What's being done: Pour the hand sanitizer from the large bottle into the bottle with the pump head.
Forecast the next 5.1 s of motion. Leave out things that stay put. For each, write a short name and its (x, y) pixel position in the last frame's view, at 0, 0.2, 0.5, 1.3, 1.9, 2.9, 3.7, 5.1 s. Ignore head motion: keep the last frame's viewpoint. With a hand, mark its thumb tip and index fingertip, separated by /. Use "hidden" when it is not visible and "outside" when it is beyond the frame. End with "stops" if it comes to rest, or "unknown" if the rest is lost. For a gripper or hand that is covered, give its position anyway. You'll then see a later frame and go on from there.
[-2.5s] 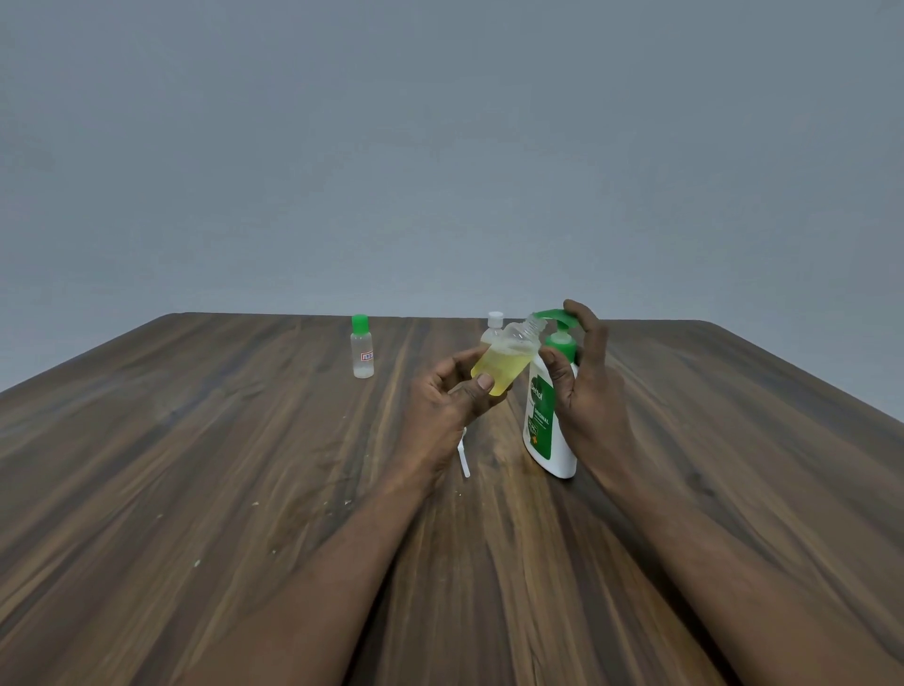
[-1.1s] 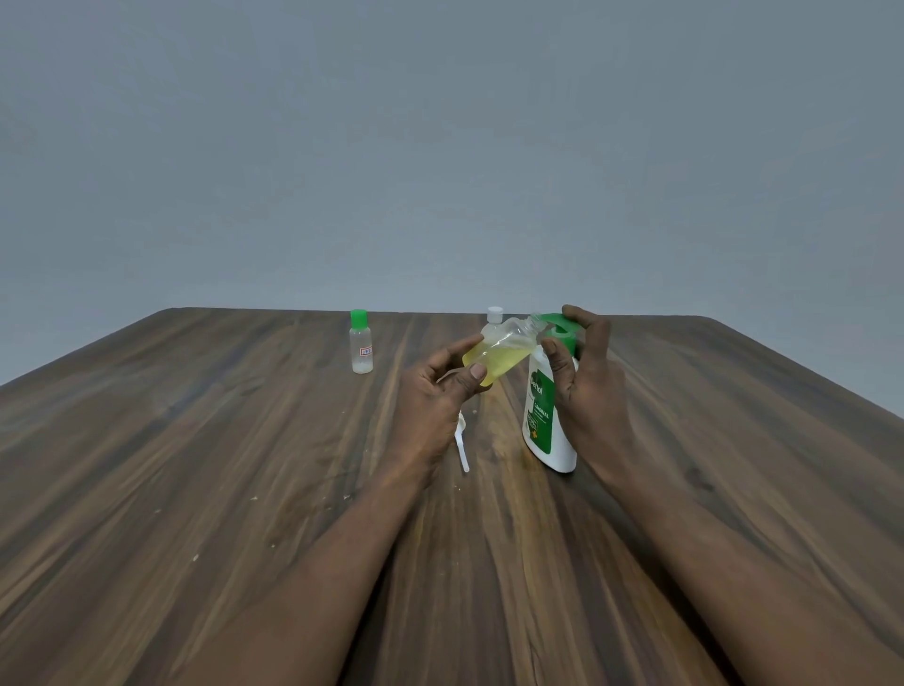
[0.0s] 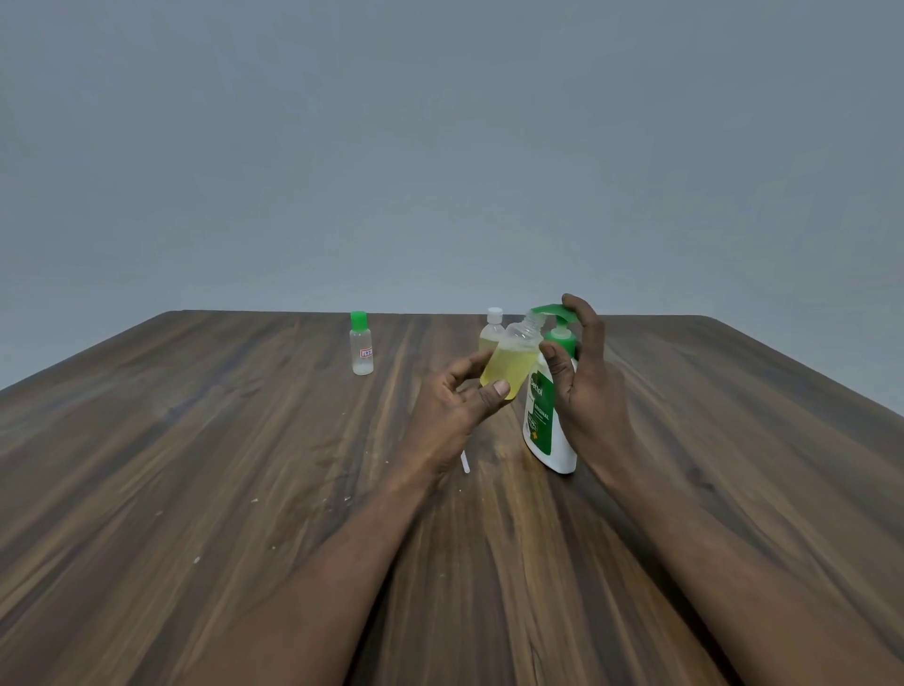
large white sanitizer bottle with green pump: (554, 399) (554, 399) (553, 398) (552, 399) (553, 398) (552, 399) (554, 398) (633, 392)
clear round dispenser bottle of yellow liquid: (513, 358) (515, 362) (505, 357) (502, 353) (502, 354) (500, 353) (501, 352) (462, 364)
left hand: (504, 388)/(496, 355) (507, 390)/(499, 364) (496, 387)/(488, 360) (489, 380)/(484, 343) (490, 380)/(486, 339) (488, 381)/(484, 341) (490, 378)/(484, 339) (473, 391)/(459, 357)
right hand: (546, 343)/(563, 300) (545, 342)/(564, 299) (543, 340)/(563, 299) (549, 339)/(557, 314) (547, 337)/(558, 308) (550, 337)/(560, 314) (547, 338)/(561, 308) (608, 375)/(670, 295)

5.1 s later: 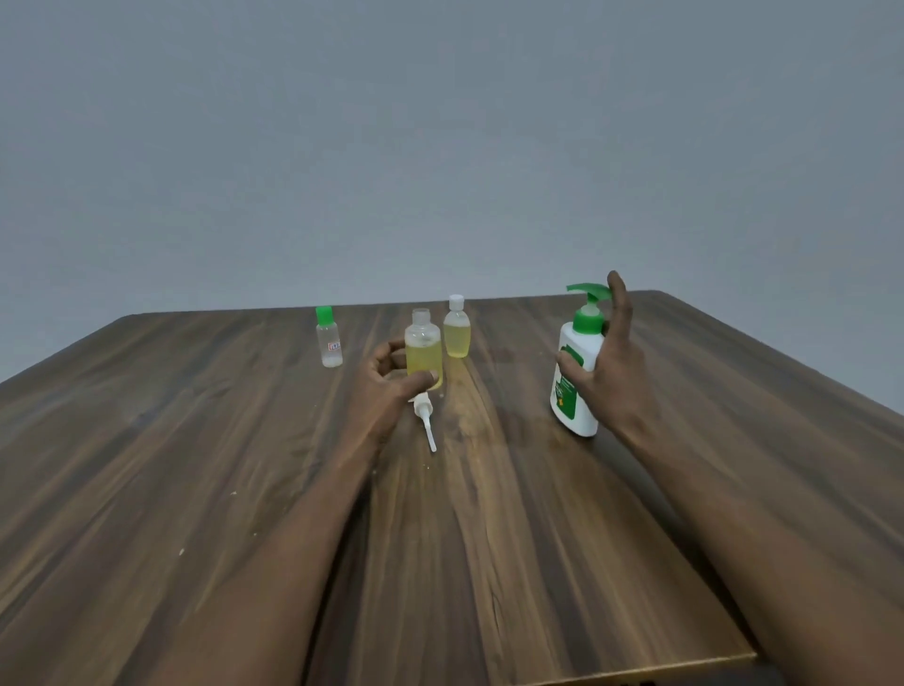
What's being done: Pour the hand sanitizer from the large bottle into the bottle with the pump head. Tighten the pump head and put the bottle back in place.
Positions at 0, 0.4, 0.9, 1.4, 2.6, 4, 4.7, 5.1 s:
clear round dispenser bottle of yellow liquid: (424, 352) (401, 353) (381, 360) (419, 385) (437, 389) stops
white pump head with tube: (424, 410) (424, 410) (424, 410) (456, 263) (432, 334) stops
left hand: (436, 376)/(422, 345) (416, 372)/(399, 345) (393, 377)/(374, 350) (424, 409)/(414, 378) (447, 408)/(437, 379) (452, 405)/(432, 379) (453, 409)/(439, 382) (455, 407)/(440, 379)
right hand: (560, 353)/(610, 277) (561, 329)/(622, 268) (399, 393)/(431, 388) (464, 266)/(469, 272) (440, 349)/(431, 343) (435, 335)/(437, 334) (437, 347)/(438, 339) (455, 340)/(439, 332)

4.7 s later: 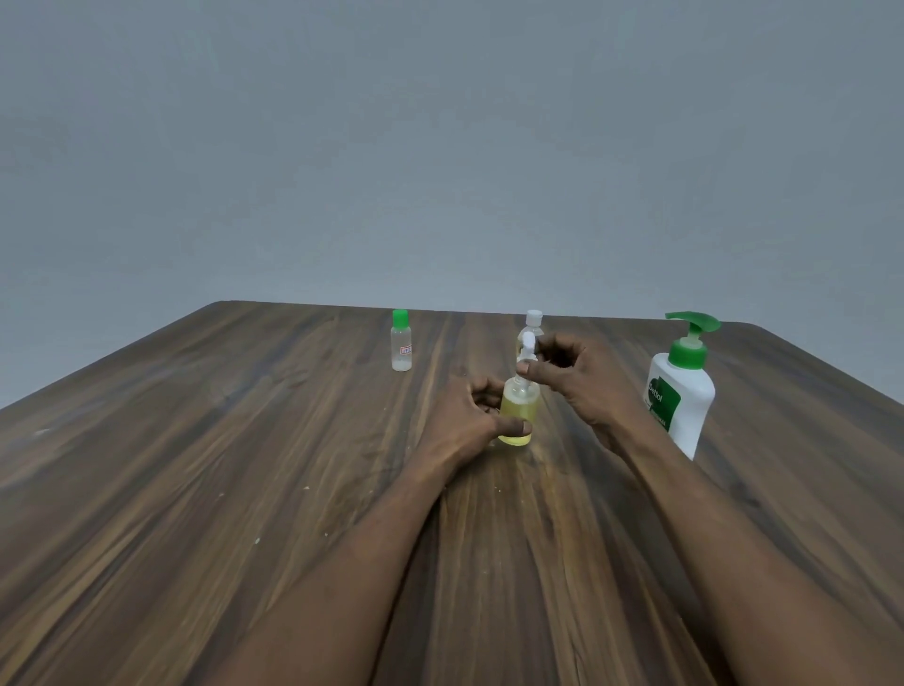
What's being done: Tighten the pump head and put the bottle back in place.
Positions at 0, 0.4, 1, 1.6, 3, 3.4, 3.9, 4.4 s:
left hand: (529, 430)/(515, 400) (532, 429)/(516, 398) (529, 429)/(513, 398) (530, 432)/(516, 401) (518, 443)/(510, 411) stops
right hand: (519, 364)/(519, 356) (538, 359)/(523, 349) (511, 366)/(522, 363) (532, 368)/(519, 355) (505, 386)/(520, 380) (520, 382)/(507, 369) (514, 388)/(519, 374) (514, 388)/(511, 368)

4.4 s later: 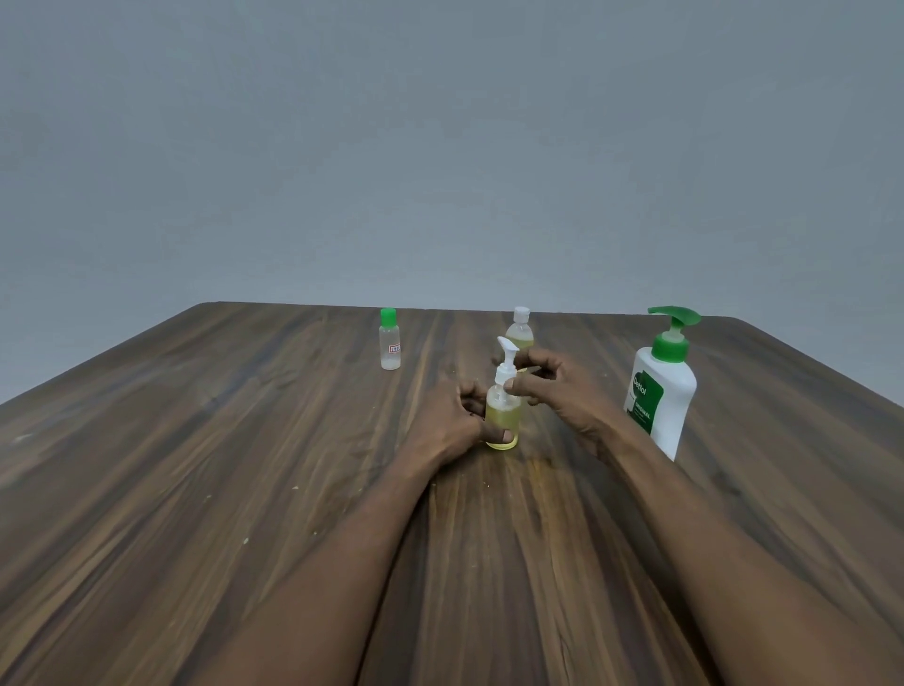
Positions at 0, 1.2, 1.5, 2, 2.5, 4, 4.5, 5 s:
clear round dispenser bottle of yellow liquid: (503, 417) (502, 417) (502, 417) (503, 416) (503, 415) (451, 346) stops
white pump head with tube: (507, 362) (505, 361) (508, 364) (507, 364) (509, 362) (453, 309) stops
right hand: (501, 384)/(498, 365) (487, 380)/(508, 374) (483, 384)/(509, 382) (506, 377)/(504, 367) (493, 378)/(506, 381) (453, 320)/(467, 330) (429, 317)/(436, 323) (385, 336)/(399, 339)

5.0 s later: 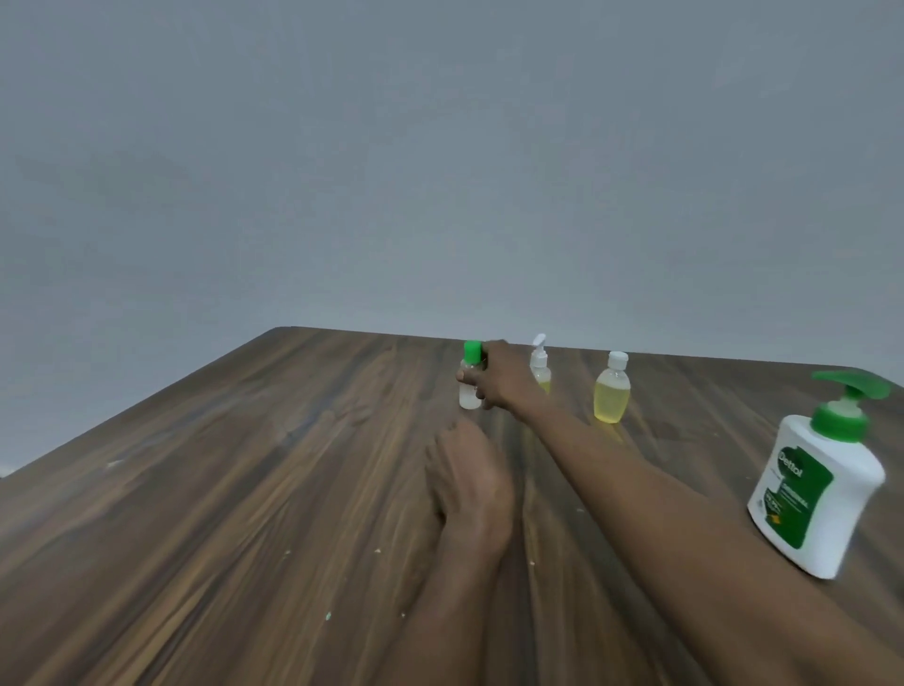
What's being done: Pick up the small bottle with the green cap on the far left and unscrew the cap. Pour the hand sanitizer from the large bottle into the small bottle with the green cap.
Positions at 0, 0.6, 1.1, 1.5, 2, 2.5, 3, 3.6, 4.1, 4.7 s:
small clear bottle with red label: (470, 383) (641, 481) (627, 514) (610, 506) (609, 508) (590, 482) (595, 486) (616, 483) (615, 467) (610, 459)
small green screw cap: (473, 351) (650, 429) (649, 459) (633, 463) (642, 459) (662, 458) (639, 479) (650, 485) (663, 492) (663, 492)
left hand: (485, 437)/(471, 431) (655, 512)/(629, 470) (644, 527)/(620, 495) (616, 526)/(605, 493) (618, 526)/(607, 494) (600, 500)/(592, 466) (609, 502)/(592, 468) (630, 511)/(595, 467) (617, 488)/(596, 456) (613, 484)/(593, 452)
right hand: (466, 378)/(480, 381) (615, 454)/(631, 459) (608, 440)/(646, 449) (632, 447)/(625, 426) (607, 460)/(639, 482) (653, 467)/(650, 439) (630, 492)/(635, 467) (614, 472)/(619, 443) (685, 430)/(708, 397) (776, 459)/(885, 360)

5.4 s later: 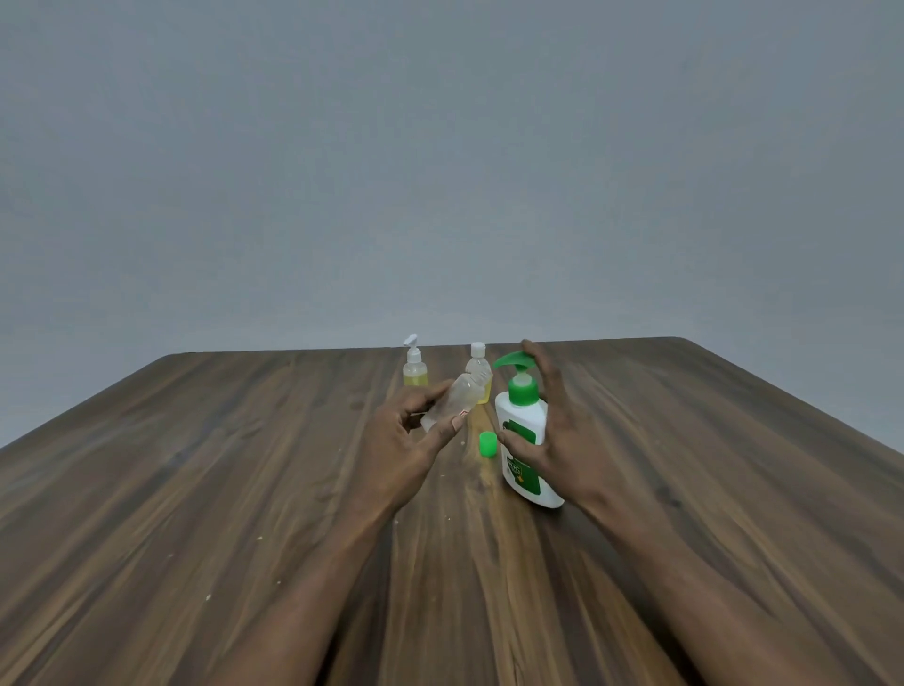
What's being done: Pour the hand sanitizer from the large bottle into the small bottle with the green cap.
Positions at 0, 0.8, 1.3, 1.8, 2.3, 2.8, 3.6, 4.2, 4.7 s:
small clear bottle with red label: (453, 402) (474, 382) (479, 383) (476, 382) (477, 382) (476, 382) (480, 385) (483, 392) (493, 405)
left hand: (468, 411)/(458, 375) (481, 401)/(467, 369) (484, 400)/(471, 370) (479, 399)/(467, 368) (480, 400)/(469, 366) (479, 399)/(469, 365) (477, 396)/(471, 366) (494, 400)/(486, 377) (567, 466)/(502, 390)
right hand: (497, 429)/(526, 344) (504, 421)/(542, 344) (528, 397)/(544, 349) (503, 416)/(543, 350) (499, 409)/(543, 353) (504, 406)/(541, 345) (511, 407)/(538, 349) (542, 370)/(535, 347) (536, 365)/(534, 351)

